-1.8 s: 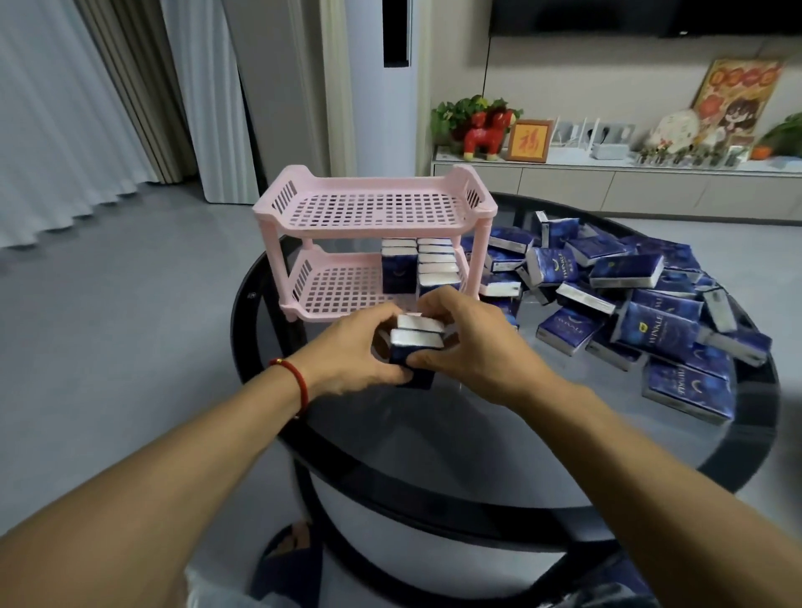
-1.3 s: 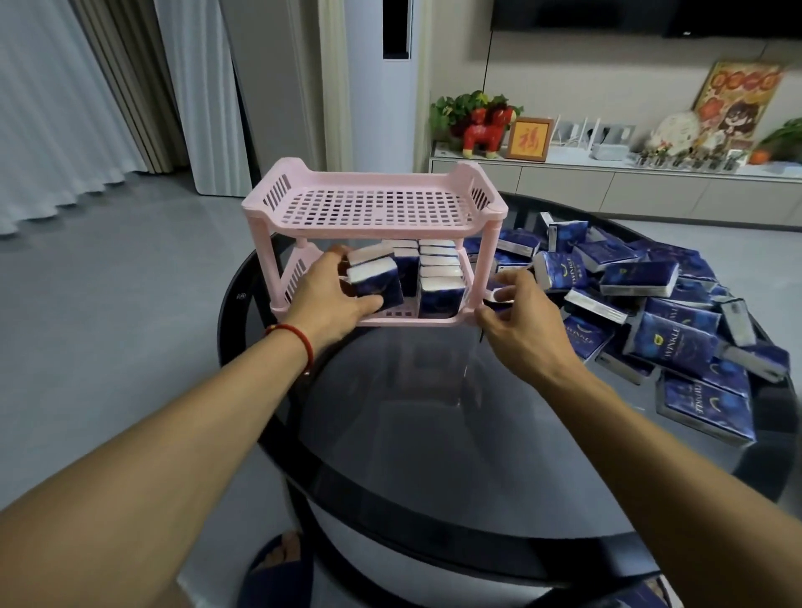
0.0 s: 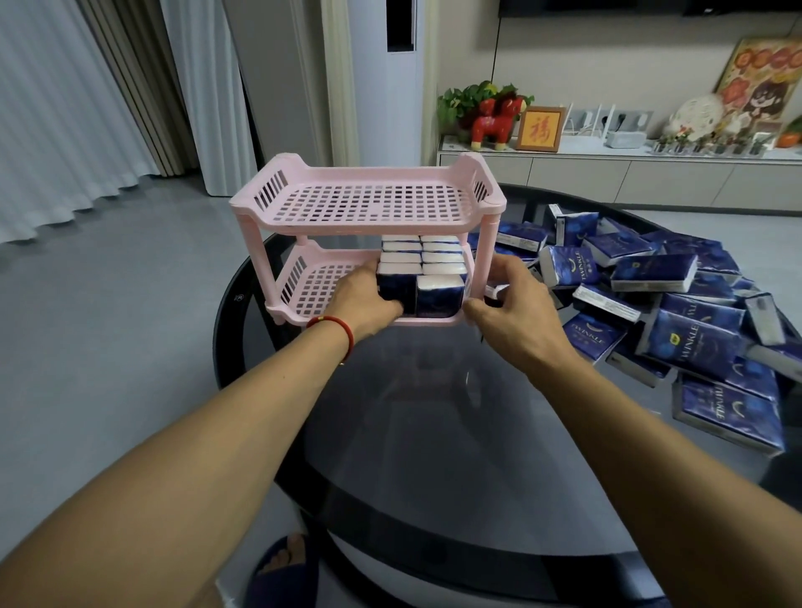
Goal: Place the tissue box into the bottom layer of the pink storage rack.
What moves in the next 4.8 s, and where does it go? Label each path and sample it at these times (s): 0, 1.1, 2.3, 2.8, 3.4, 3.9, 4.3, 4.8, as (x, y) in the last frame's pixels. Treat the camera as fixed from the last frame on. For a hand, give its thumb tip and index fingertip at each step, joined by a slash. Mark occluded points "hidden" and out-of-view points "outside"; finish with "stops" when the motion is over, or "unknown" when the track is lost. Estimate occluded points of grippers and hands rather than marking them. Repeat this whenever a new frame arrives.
blue tissue pack: (591, 336) (578, 341) (380, 294) (393, 293) stops
blue tissue pack: (690, 345) (690, 345) (690, 345) (690, 345) (690, 345) (690, 345) (681, 340) (672, 339)
left hand: (400, 307)/(397, 270) (367, 319)/(363, 282) (370, 302)/(375, 276) (388, 302)/(382, 258) (388, 302)/(384, 273) (393, 322)/(370, 268) (467, 371)/(470, 311) (615, 373)/(606, 296)
right hand: (467, 302)/(476, 263) (570, 360)/(556, 341) (471, 315)/(487, 276) (439, 295)/(467, 274) (440, 291)/(461, 285) (470, 309)/(500, 277) (672, 349)/(674, 299) (705, 320)/(655, 332)

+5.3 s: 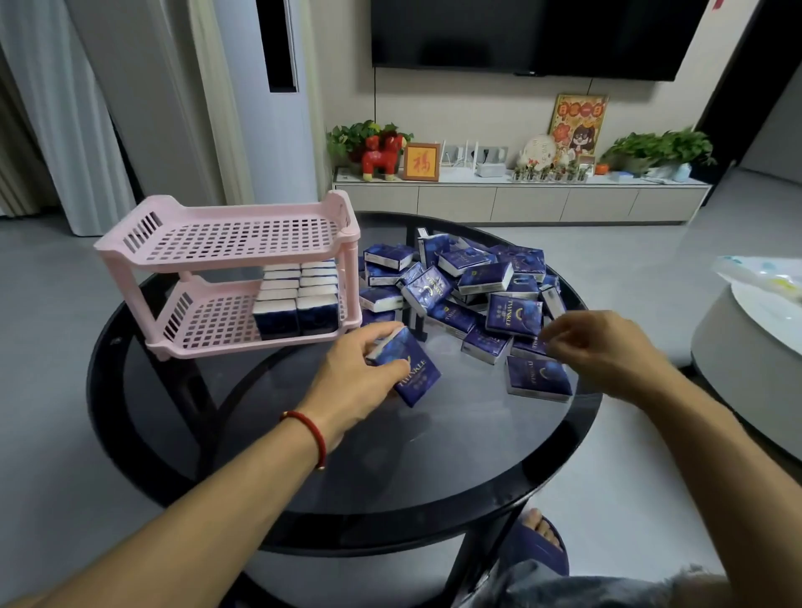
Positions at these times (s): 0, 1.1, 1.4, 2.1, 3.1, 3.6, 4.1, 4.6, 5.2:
blue tissue pack: (276, 318) (276, 318) (276, 318) (276, 318) (276, 318) (276, 318) (276, 318) (295, 330) (294, 328)
blue tissue pack: (405, 365) (321, 380) (299, 370) (205, 306) (247, 287) (248, 283) hidden hidden hidden
blue tissue pack: (539, 376) (341, 381) (291, 387) (208, 321) (248, 298) stops
blue tissue pack: (514, 316) (514, 316) (514, 316) (514, 316) (514, 316) (514, 316) (514, 316) (514, 322) (444, 336)
left hand: (407, 364)/(410, 327) (334, 410)/(348, 343) (298, 413)/(304, 346) (221, 332)/(193, 292) (249, 298)/(252, 307) (263, 303)/(247, 292) (252, 320)/(216, 293) (275, 353)/(264, 347) (293, 326)/(265, 319)
right hand: (549, 343)/(537, 342) (360, 397)/(329, 336) (303, 378)/(304, 344) (343, 292)/(348, 292) (360, 295)/(365, 298) (360, 295)/(362, 298) (385, 320)/(381, 303) (513, 342)/(512, 306) (443, 357)/(440, 320)

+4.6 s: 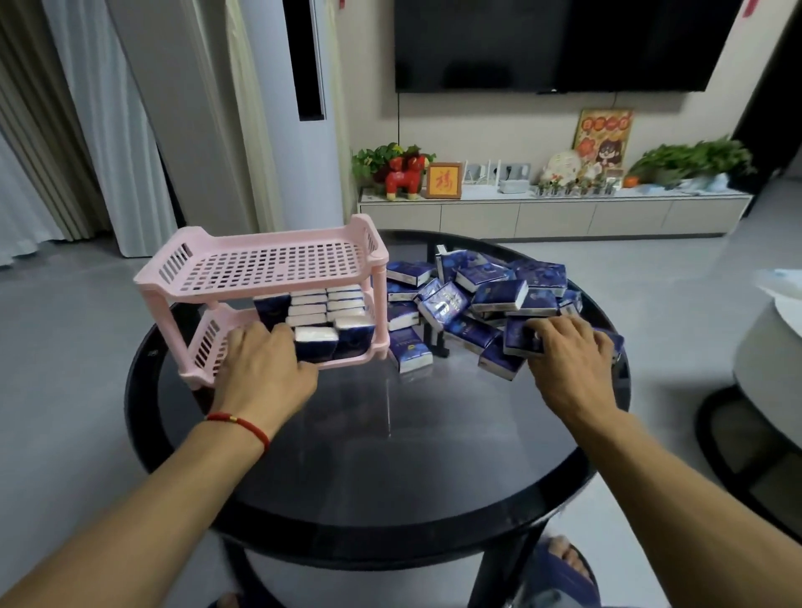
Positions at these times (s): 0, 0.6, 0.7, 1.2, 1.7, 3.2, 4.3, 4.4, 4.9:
blue tissue pack: (531, 337) (459, 351) (429, 360) (337, 376) (361, 381) (280, 371) (263, 309) (266, 308) (269, 302)
blue tissue pack: (499, 296) (499, 296) (499, 296) (499, 296) (499, 296) (274, 392) (265, 325) stops
left hand: (295, 366)/(285, 360) (312, 340)/(287, 333) (314, 335)/(293, 323) (306, 332)/(303, 316) (306, 357)/(304, 339) (298, 412)/(289, 367) (266, 339)/(267, 311) (268, 340)/(273, 319) (273, 345)/(271, 325)
right hand: (531, 358)/(530, 321) (458, 371)/(455, 335) (431, 382)/(424, 339) (337, 386)/(327, 319) (368, 404)/(355, 332) (317, 404)/(332, 388) (371, 318)/(372, 317) (369, 320)/(370, 317) (369, 325)/(370, 322)

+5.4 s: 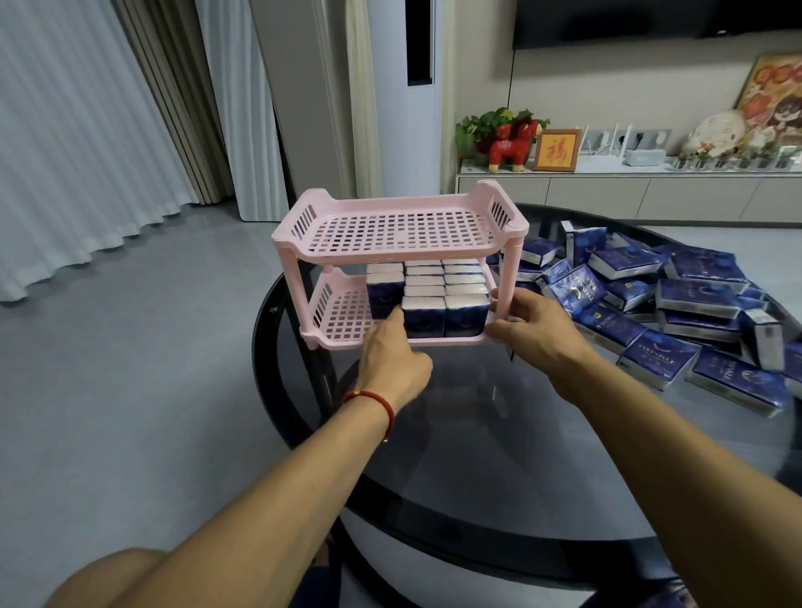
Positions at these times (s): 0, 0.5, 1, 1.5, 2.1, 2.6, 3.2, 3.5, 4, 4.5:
blue tissue pack: (658, 357) (658, 357) (631, 381) (486, 382) (472, 369) (454, 377) (369, 297) (383, 290) (387, 283) (386, 282)
blue tissue pack: (533, 338) (533, 338) (533, 338) (533, 338) (556, 371) (477, 387) (368, 316) (379, 313) (382, 309) (382, 295)
left hand: (415, 360)/(419, 315) (409, 359)/(406, 309) (468, 400)/(490, 381) (481, 379)/(492, 366) (465, 368)/(466, 320) (465, 418)/(460, 337) (373, 324)/(360, 284) (385, 320)/(375, 277) (389, 323)/(384, 280) (386, 330)/(370, 291)
right hand: (485, 329)/(487, 300) (511, 322)/(514, 292) (631, 394)/(640, 387) (527, 358)/(543, 333) (566, 332)/(566, 364) (461, 389)/(473, 359) (497, 320)/(504, 311) (490, 325)/(502, 301) (496, 330)/(502, 307) (565, 321)/(568, 272)

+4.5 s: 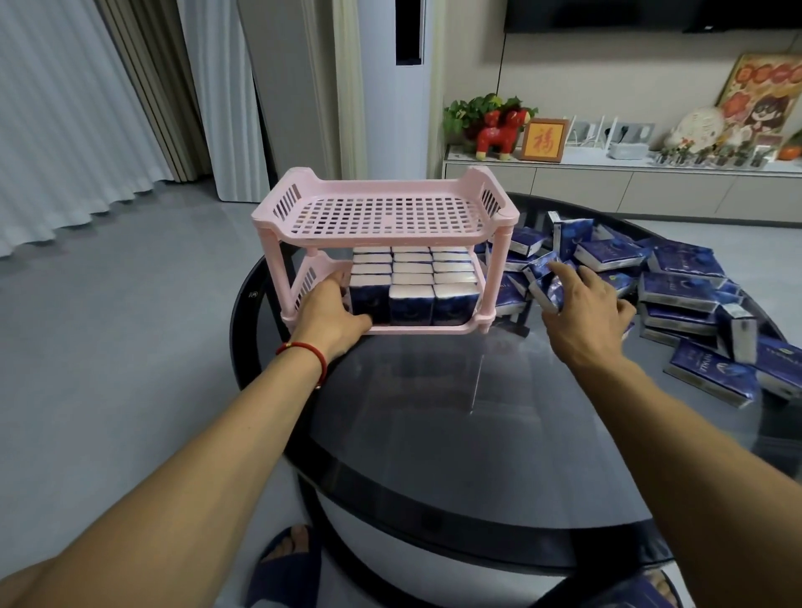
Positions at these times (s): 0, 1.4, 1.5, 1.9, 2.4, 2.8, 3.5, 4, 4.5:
blue tissue pack: (553, 290) (368, 306) stops
blue tissue pack: (599, 321) (599, 321) (599, 321) (599, 321) (599, 321) (586, 324) (520, 381) (521, 375) (506, 394)
blue tissue pack: (710, 374) (710, 374) (710, 374) (710, 374) (710, 374) (710, 374) (710, 374) (656, 380) (606, 377)
left hand: (370, 318)/(354, 278) (358, 308)/(362, 282) (360, 307)/(362, 284) (385, 306)/(367, 285) (392, 301)/(361, 277) (388, 326)/(353, 270) (518, 384)/(499, 351) (507, 385)/(500, 346) (458, 414)/(503, 387)
right hand: (550, 311)/(554, 263) (470, 326)/(495, 270) (469, 325)/(492, 274) (457, 298)/(478, 286) (476, 296)/(489, 287) (590, 348)/(588, 323) (525, 402)/(532, 352) (668, 406)/(650, 368) (611, 411)/(607, 350)

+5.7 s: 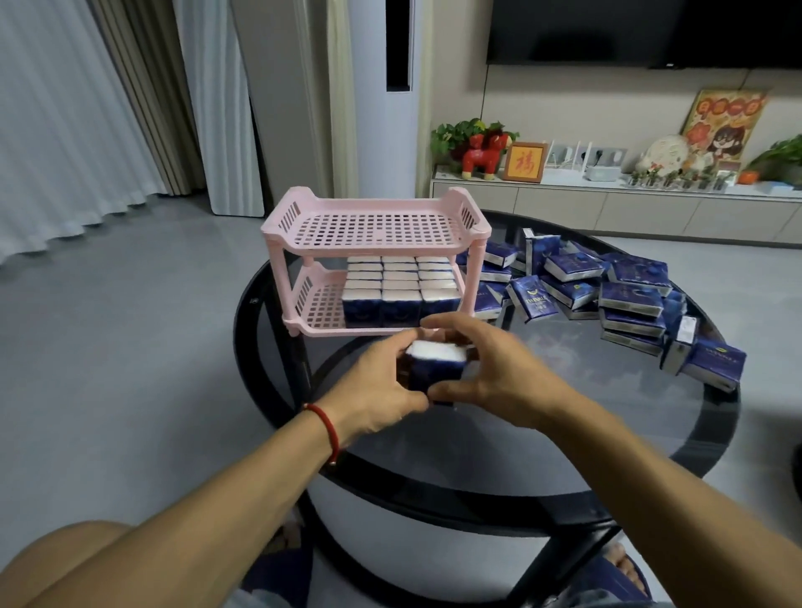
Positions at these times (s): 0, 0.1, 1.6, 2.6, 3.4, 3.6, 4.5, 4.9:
blue tissue pack: (437, 355) (413, 343) (317, 269) (332, 261) hidden hidden hidden hidden
blue tissue pack: (435, 369) (413, 356) (319, 279) (331, 271) stops
blue tissue pack: (531, 298) (531, 298) (531, 298) (531, 298) (531, 298) (531, 298) (520, 315) (519, 337)
left hand: (436, 402)/(441, 334) (413, 390)/(415, 321) (319, 295)/(321, 260) (333, 284)/(315, 254) unknown
right hand: (430, 393)/(425, 322) (403, 384)/(405, 325) (461, 290)/(455, 296) (466, 288)/(456, 298) (466, 288)/(456, 294) (464, 288)/(456, 295) (517, 331)/(531, 320) (515, 363)/(528, 338)

